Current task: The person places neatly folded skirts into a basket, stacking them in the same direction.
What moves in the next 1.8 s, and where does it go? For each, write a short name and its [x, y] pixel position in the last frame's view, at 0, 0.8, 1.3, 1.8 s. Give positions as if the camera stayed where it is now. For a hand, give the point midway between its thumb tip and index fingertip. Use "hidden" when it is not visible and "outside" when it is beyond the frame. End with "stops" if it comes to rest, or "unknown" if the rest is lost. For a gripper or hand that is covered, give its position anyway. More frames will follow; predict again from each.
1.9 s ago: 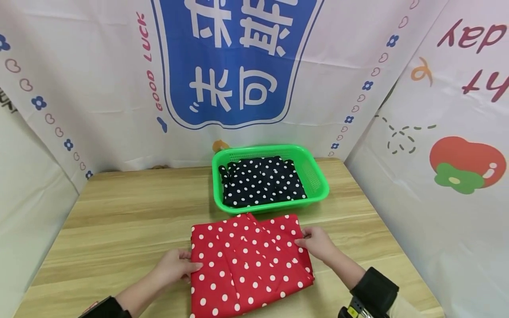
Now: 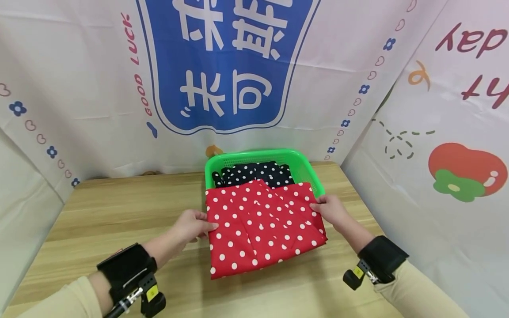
folded red skirt with white polka dots: [263, 226] [259, 198] [257, 190] hidden
left hand: [210, 222] [210, 191] [209, 183] unknown
right hand: [305, 205] [297, 182] [292, 177] unknown

